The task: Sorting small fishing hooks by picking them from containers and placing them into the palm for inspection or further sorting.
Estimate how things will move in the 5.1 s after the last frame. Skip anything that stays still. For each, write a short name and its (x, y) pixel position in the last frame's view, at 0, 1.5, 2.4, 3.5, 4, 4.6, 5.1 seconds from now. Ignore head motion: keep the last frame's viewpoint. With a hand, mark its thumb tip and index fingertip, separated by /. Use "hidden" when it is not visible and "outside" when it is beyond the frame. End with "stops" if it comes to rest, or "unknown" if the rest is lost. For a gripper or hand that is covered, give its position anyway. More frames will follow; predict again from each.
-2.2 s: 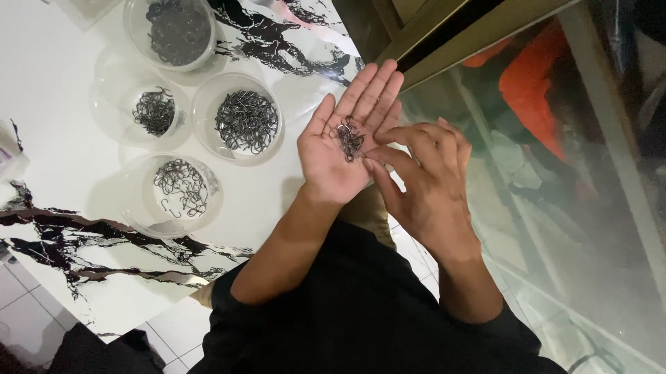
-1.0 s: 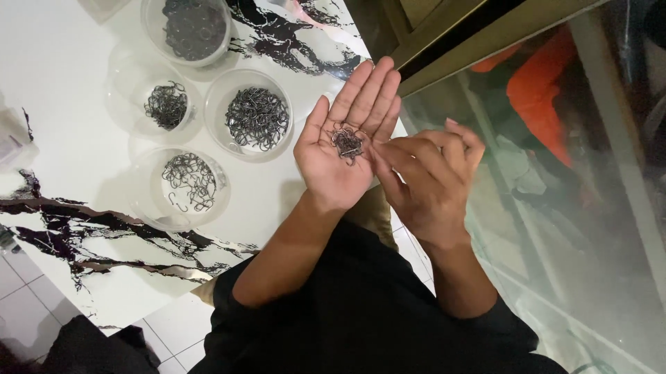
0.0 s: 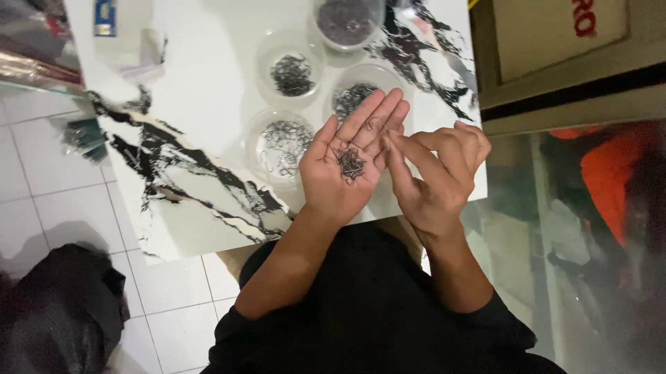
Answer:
bunch of small dark fishing hooks: (350, 163) (273, 162) (262, 169) (281, 165) (298, 165) stops
left hand: (336, 117)/(381, 93) (242, 123)/(284, 88) (229, 130)/(261, 92) (252, 126)/(286, 90) (269, 127)/(307, 93) stops
right hand: (388, 136)/(391, 137) (276, 166)/(271, 151) (270, 158)/(263, 150) (305, 150)/(305, 148) (306, 166)/(301, 153) (311, 156)/(308, 154) (369, 127)/(371, 108)

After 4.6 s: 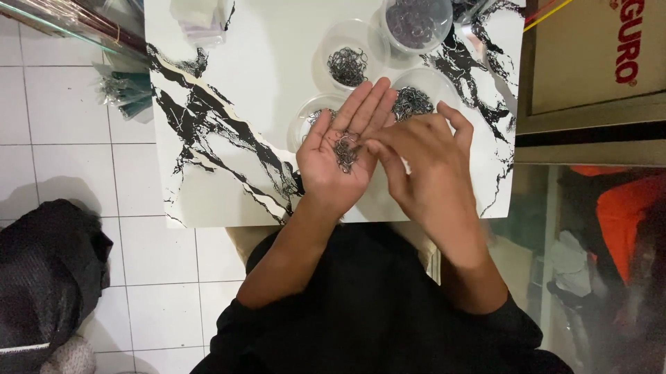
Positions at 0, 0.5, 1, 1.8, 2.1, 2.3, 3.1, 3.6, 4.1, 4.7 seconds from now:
bunch of small dark fishing hooks: (344, 153) (346, 153) (335, 155) (319, 158) (321, 157) (328, 156) (328, 161) (309, 162) (304, 159) (312, 161)
left hand: (328, 109)/(369, 85) (330, 108)/(373, 87) (315, 108)/(361, 87) (295, 112)/(341, 88) (300, 111)/(343, 86) (307, 111)/(349, 85) (306, 112)/(353, 88) (283, 115)/(327, 89) (279, 112)/(324, 89) (291, 112)/(329, 95)
right hand: (374, 143)/(370, 140) (429, 127)/(433, 109) (358, 148)/(355, 124) (333, 154)/(331, 144) (334, 146)/(331, 139) (355, 141)/(354, 132) (341, 151)/(337, 137) (320, 150)/(318, 140) (311, 148)/(306, 130) (314, 136)/(310, 137)

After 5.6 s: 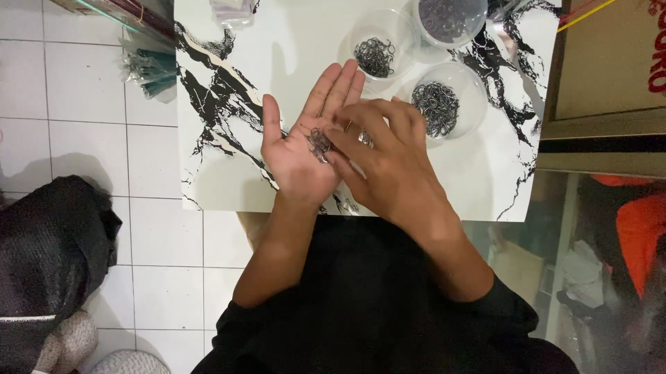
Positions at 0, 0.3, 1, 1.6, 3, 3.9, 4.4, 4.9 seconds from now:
bunch of small dark fishing hooks: (318, 143) (319, 144) (321, 145) (325, 144) (332, 148) (354, 148) (346, 149) (329, 146)
left hand: (267, 96)/(338, 66) (270, 94)/(338, 66) (275, 94)/(343, 67) (281, 91)/(352, 66) (298, 92)/(366, 70) (316, 94)/(382, 72) (312, 92)/(376, 71) (286, 94)/(348, 66)
right hand: (332, 151)/(331, 132) (339, 150)/(335, 144) (339, 156)/(327, 128) (338, 170)/(329, 154) (345, 153)/(351, 136) (371, 159)/(376, 137) (360, 147)/(360, 139) (365, 134)/(369, 126)

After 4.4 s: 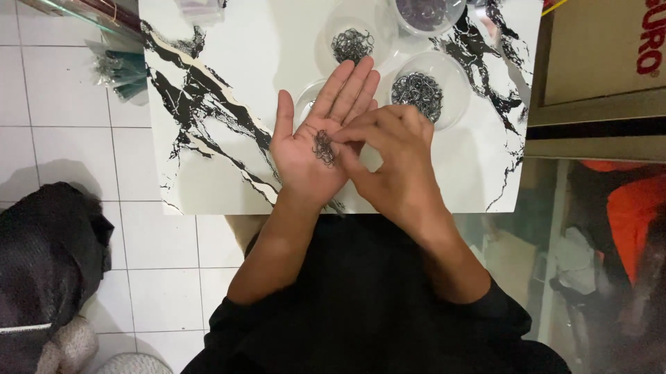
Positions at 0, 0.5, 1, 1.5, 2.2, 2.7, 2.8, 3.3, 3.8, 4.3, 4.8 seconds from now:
bunch of small dark fishing hooks: (324, 148) (307, 146) (297, 143) (298, 141) (300, 140) (302, 143) (301, 142) (302, 142) (301, 137) stops
left hand: (284, 90)/(351, 65) (257, 93)/(321, 61) (241, 94)/(304, 55) (246, 93)/(306, 56) (252, 93)/(311, 56) (253, 93)/(310, 57) (251, 92)/(309, 55) stops
right hand: (336, 146)/(335, 138) (340, 132)/(343, 124) (314, 147)/(316, 128) (326, 138)/(327, 135) (311, 144)/(311, 138) (337, 133)/(336, 131) (347, 130)/(347, 129) (329, 143)/(328, 139) (309, 151)/(310, 138) (339, 131)/(339, 130) (317, 149)/(316, 143)

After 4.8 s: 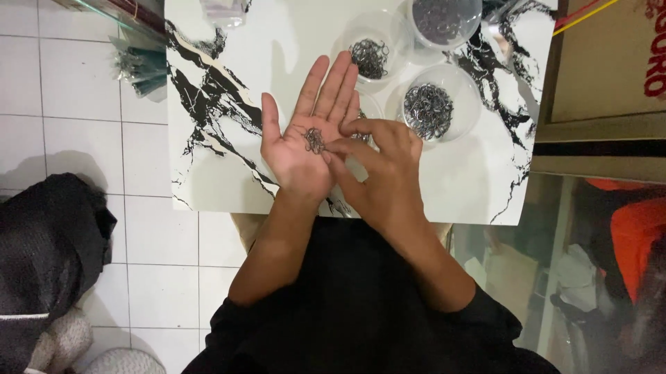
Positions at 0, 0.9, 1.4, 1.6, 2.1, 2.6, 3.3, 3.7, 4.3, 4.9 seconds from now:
left hand: (265, 94)/(326, 60) (270, 94)/(333, 63) (269, 92)/(330, 59) (267, 92)/(328, 60) (268, 92)/(337, 58) (275, 94)/(342, 63) (269, 95)/(339, 62) (271, 97)/(338, 63) (263, 93)/(326, 57) (268, 95)/(338, 61)
right hand: (330, 153)/(330, 148) (334, 146)/(334, 140) (363, 133)/(361, 129) (370, 132)/(364, 125) (334, 145)/(335, 121) (345, 141)/(345, 135) (333, 160)/(340, 144) (336, 152)/(339, 145) (369, 139)/(370, 136) (337, 146)/(338, 136)

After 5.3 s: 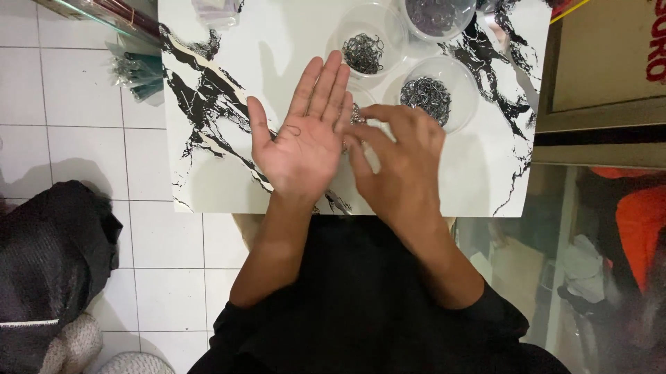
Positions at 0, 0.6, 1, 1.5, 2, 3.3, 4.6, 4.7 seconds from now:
pinch of small dark fishing hooks: hidden hidden hidden hidden hidden (340, 48) (362, 23) (364, 19)
left hand: (250, 99)/(319, 61) (251, 104)/(321, 61) (232, 42)/(271, 20) (341, 37)/(345, 29) (336, 48)/(333, 31) (333, 46)/(329, 28) (324, 37)/(322, 20) (311, 28)/(310, 12)
right hand: (354, 137)/(347, 129) (318, 144)/(315, 133) (388, 112)/(381, 100) (398, 39)/(388, 25) (357, 60)/(338, 52) (349, 58)/(346, 56) (374, 24)/(368, 14) (376, 18)/(370, 7)

